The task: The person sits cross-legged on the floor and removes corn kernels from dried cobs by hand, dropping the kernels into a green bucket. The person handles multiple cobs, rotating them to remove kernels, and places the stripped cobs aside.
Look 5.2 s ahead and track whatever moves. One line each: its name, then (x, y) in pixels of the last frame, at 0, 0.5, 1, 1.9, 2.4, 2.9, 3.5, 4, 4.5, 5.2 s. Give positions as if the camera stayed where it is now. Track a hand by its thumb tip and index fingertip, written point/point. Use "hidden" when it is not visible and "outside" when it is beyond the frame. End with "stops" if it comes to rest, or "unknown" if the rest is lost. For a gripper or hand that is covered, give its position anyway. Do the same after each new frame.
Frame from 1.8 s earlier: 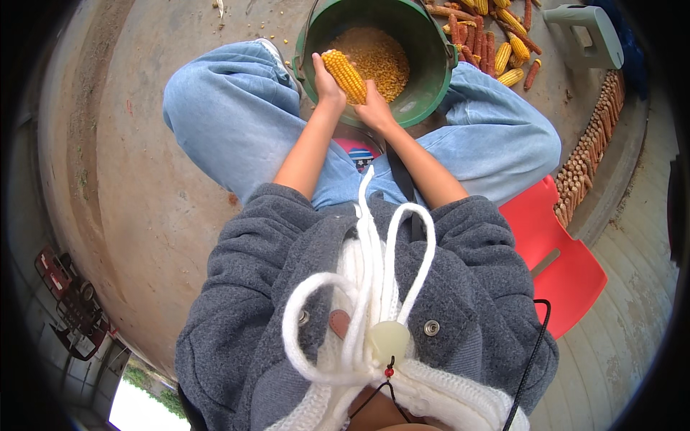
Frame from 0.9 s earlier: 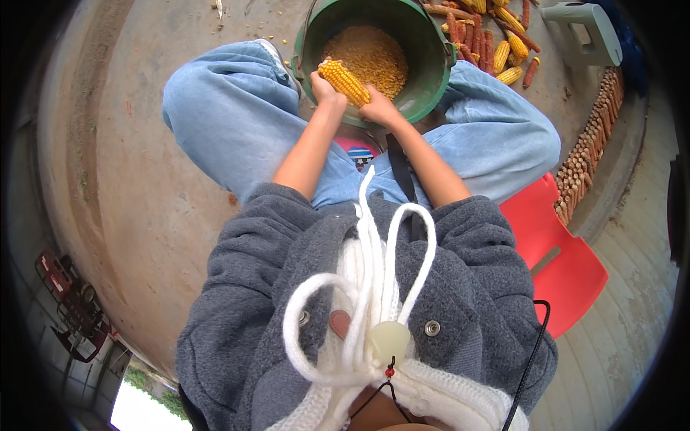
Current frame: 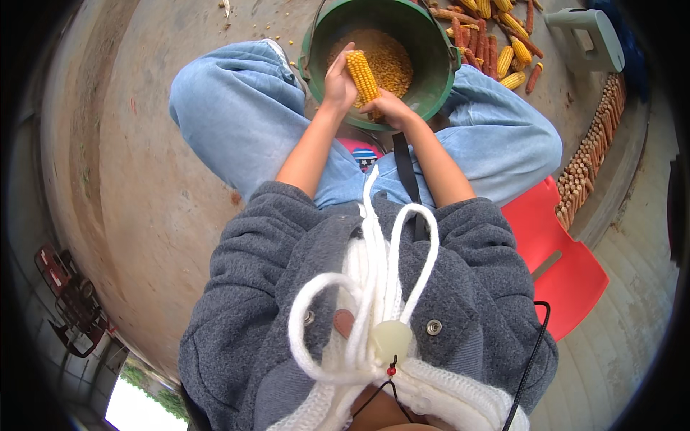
dried yellow corn cob: (363, 81) (359, 81) (358, 80) (353, 77) (355, 81) (363, 82) (355, 84) (367, 76) (377, 80) (382, 81)
left hand: (340, 53)/(352, 44) (331, 50)/(345, 49) (332, 52)/(346, 49) (322, 54)/(340, 50) (328, 54)/(352, 55) (344, 55)/(363, 55) (333, 62)/(350, 62) (352, 61)/(368, 63) (368, 64)/(373, 59) (373, 69)/(384, 72)
right hand: (362, 111)/(361, 97) (359, 111)/(359, 98) (355, 109)/(357, 97) (350, 103)/(352, 92) (359, 77)/(350, 84) (370, 71)/(352, 83) (366, 74)/(352, 87) (375, 64)/(363, 77) (371, 49)/(372, 52) (387, 48)/(389, 51)

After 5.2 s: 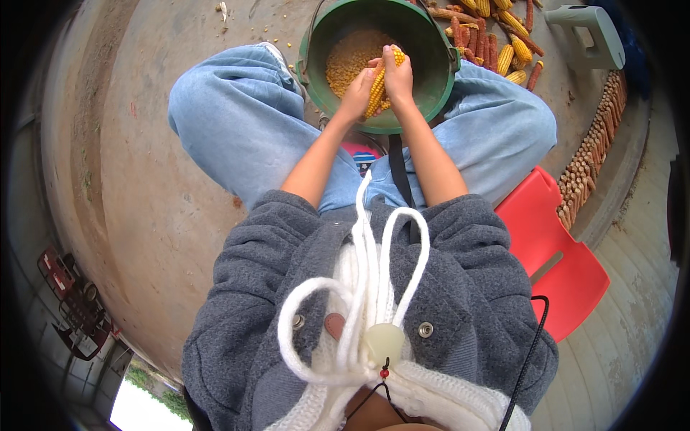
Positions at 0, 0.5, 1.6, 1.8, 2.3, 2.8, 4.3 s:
dried yellow corn cob: (382, 83) (388, 79) (400, 74) (406, 73) (400, 79) (406, 77) (385, 83)
left hand: (372, 71)/(384, 74) (376, 74)/(386, 75) (377, 72)/(390, 78) (380, 73)/(389, 72) (385, 79)/(393, 76) stops
right hand: (386, 49)/(389, 52) (399, 46)/(399, 51) (430, 44)/(415, 51) (436, 46)/(423, 51) (428, 47)/(413, 54) (435, 51)/(419, 56) (405, 52)/(393, 58)

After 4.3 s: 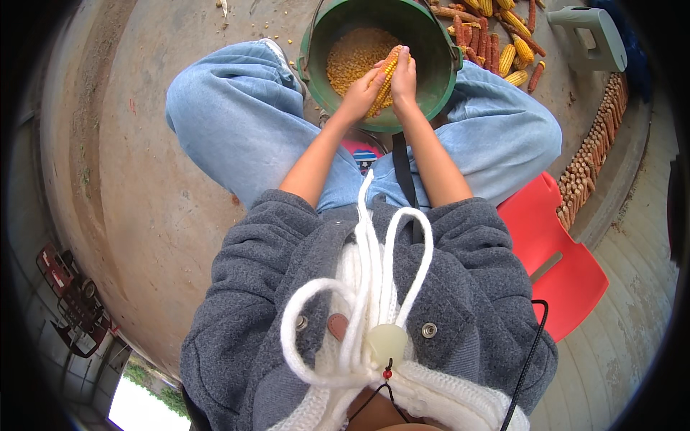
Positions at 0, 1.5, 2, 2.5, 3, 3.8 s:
dried yellow corn cob: (385, 81) (360, 80) (364, 71) (368, 70) stops
left hand: (385, 75)/(388, 71) (348, 54)/(362, 55) (342, 47)/(361, 51) (348, 38)/(365, 39) (358, 48)/(368, 41) (348, 41)/(368, 39)
right hand: (405, 50)/(393, 56) (366, 62)/(360, 55) (371, 65)/(364, 66) (376, 67)/(372, 67) (387, 70)/(375, 76) (387, 64)/(370, 71)

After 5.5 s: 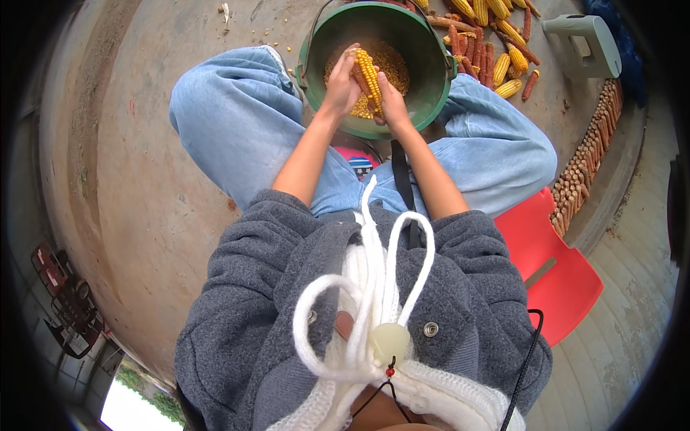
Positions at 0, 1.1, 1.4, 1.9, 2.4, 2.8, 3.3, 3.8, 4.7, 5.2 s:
dried yellow corn cob: (369, 83) (368, 80) (365, 79) (369, 80) (374, 82) (374, 80) (377, 88) (378, 93) (371, 97) (359, 93)
left hand: (349, 55)/(359, 45) (347, 62)/(360, 54) (353, 67)/(357, 54) (358, 60)/(360, 58) (358, 61)/(364, 58) (354, 60)/(363, 53) (364, 62)/(372, 60) (366, 65)/(373, 63) (360, 61)/(369, 61) (337, 52)/(349, 53)
right hand: (381, 74)/(366, 85) (377, 78)/(378, 88) (377, 77)/(374, 88) (377, 75)/(377, 93) (382, 72)/(375, 89) (384, 71)/(376, 87) (363, 84)/(366, 77) (363, 82)/(365, 75) (357, 78)/(355, 76) (350, 84)/(343, 84)

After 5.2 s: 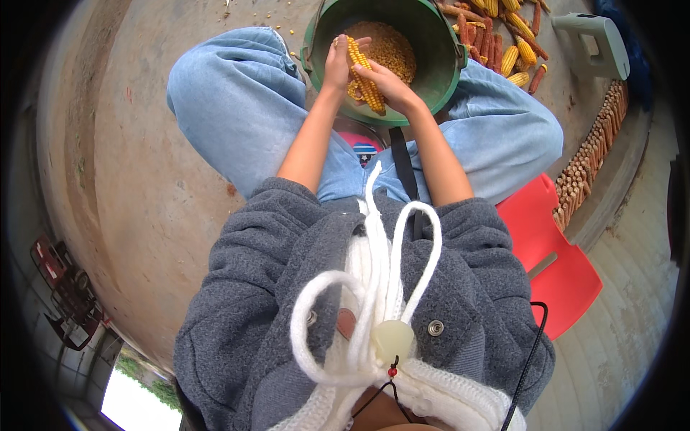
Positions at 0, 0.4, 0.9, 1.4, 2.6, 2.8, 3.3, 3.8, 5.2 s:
dried yellow corn cob: (365, 78) (374, 75) (369, 69) (361, 65) stops
left hand: (344, 36)/(355, 37) (349, 38)/(358, 40) (341, 39)/(348, 41) (327, 37)/(338, 40) (324, 36)/(338, 38) (322, 35)/(336, 38) (326, 37)/(337, 39) (321, 38)/(333, 38) (333, 38)/(342, 41)
right hand: (357, 68)/(349, 68) (358, 76)/(359, 66) (360, 78)/(363, 71) (361, 79)/(362, 74) (364, 97)/(364, 83) (373, 92)/(363, 80) (371, 93)/(366, 92) (379, 89)/(368, 81) (361, 84)/(360, 73)

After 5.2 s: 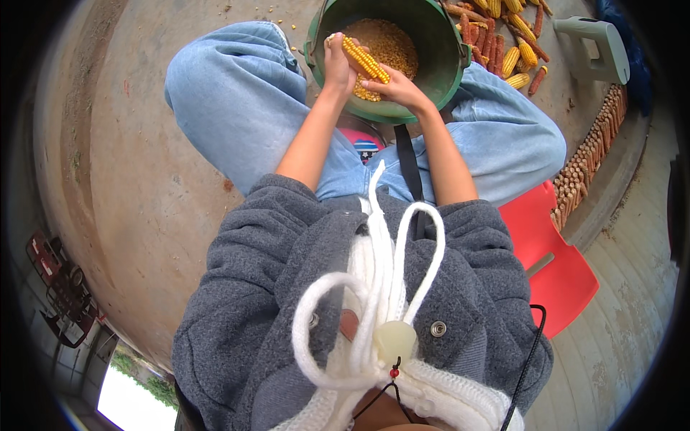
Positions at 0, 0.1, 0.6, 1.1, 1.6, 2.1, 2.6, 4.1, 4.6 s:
dried yellow corn cob: (365, 62) (365, 63) (361, 63) (370, 69) (379, 80) (379, 81) (386, 82) (401, 81) (391, 68)
left hand: (336, 34)/(345, 37) (333, 35)/(344, 39) (330, 37)/(341, 41) (347, 38)/(354, 42) (357, 42)/(369, 47) (358, 43)/(382, 49) (363, 45)/(389, 53) (380, 66)/(382, 68) (382, 63)/(395, 74)
right hand: (364, 80)/(362, 69) (366, 82)/(365, 79) (358, 77)/(364, 71) (361, 71)/(365, 76) (369, 64)/(368, 76) (367, 64)/(365, 65) (367, 66)/(368, 67) (401, 42)/(398, 54) (412, 37)/(400, 39)

